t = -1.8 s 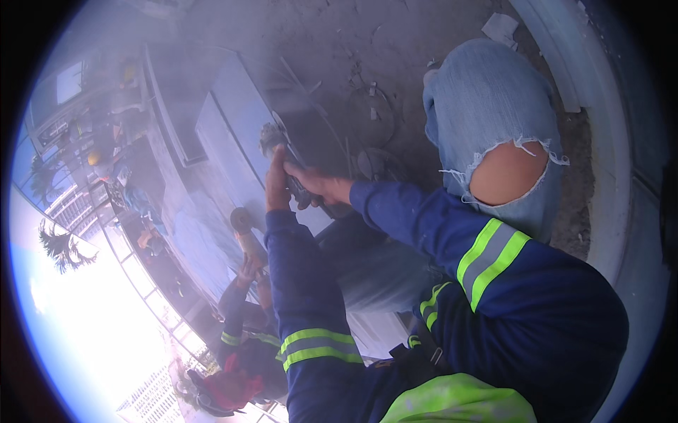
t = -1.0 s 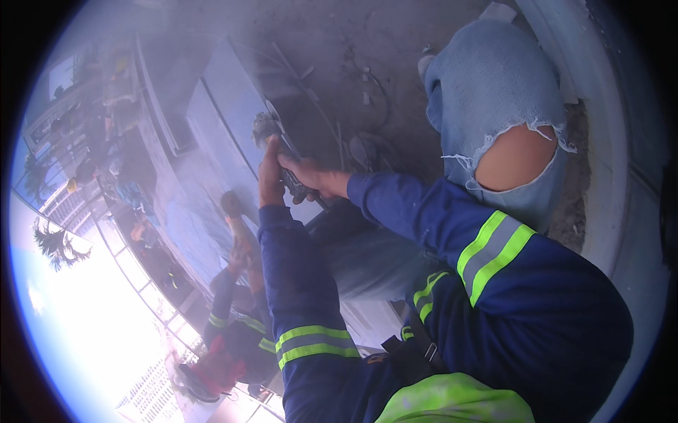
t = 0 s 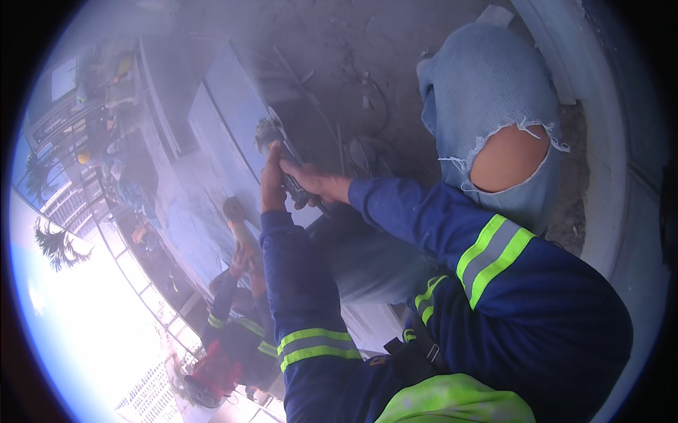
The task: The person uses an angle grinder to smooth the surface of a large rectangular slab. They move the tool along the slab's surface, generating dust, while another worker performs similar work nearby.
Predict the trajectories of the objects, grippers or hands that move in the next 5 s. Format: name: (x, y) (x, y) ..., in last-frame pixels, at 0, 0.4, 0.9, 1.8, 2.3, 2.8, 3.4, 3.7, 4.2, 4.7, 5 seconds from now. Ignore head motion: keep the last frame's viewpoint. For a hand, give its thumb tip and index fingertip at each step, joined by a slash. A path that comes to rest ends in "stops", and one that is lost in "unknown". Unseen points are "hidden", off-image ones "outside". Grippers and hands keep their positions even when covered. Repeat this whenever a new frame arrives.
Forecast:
gray corded angle grinder: (282, 159) (281, 160) (281, 157) (281, 158) (280, 158) (281, 158) (282, 159) (281, 158) (279, 130) (267, 45) (293, 42)
left hand: (272, 143)/(287, 149) (272, 143)/(284, 148) (274, 140)/(284, 148) (272, 140)/(286, 148) (272, 141)/(286, 148) (271, 141)/(286, 149) (273, 143)/(286, 152) (274, 143)/(285, 150) (271, 115)/(288, 116) (224, 103)/(244, 100) (275, 199)/(296, 195)
right hand: (281, 162)/(285, 187) (280, 161)/(283, 184) (280, 160)/(285, 186) (280, 160)/(283, 187) (280, 160)/(282, 186) (280, 158)/(283, 186) (281, 162)/(285, 188) (278, 159)/(280, 181) (276, 160)/(285, 159) (273, 80)/(282, 76) (272, 39)/(284, 38)

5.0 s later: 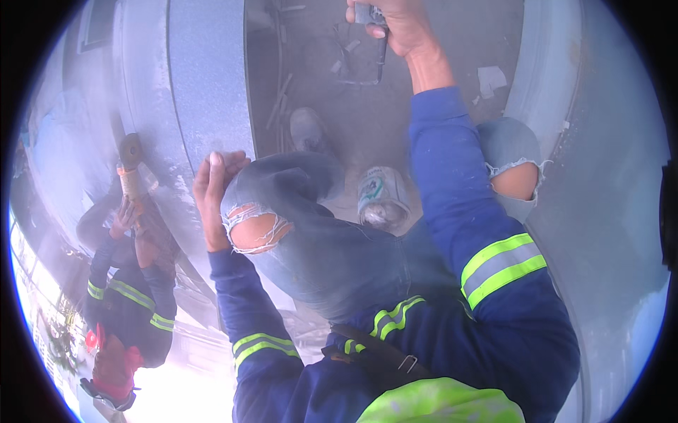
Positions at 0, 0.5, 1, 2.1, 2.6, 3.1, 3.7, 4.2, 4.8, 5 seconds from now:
gray corded angle grinder: (368, 8) (434, 45) (457, 98) (364, 125) (261, 140) (229, 86) (224, 83) stops
left hand: (216, 160)/(235, 157) (336, 231)/(345, 235) (366, 249)/(369, 252) (304, 142)/(305, 116) (261, 124)/(267, 113) (225, 71)/(231, 73) (219, 66)/(222, 67) stops
right hand: outside (413, 48)/(419, 52) (441, 115)/(441, 113) (350, 164)/(345, 146) (275, 174)/(265, 153) (232, 114)/(227, 107) (234, 109)/(226, 106) (231, 104)/(225, 98) stops

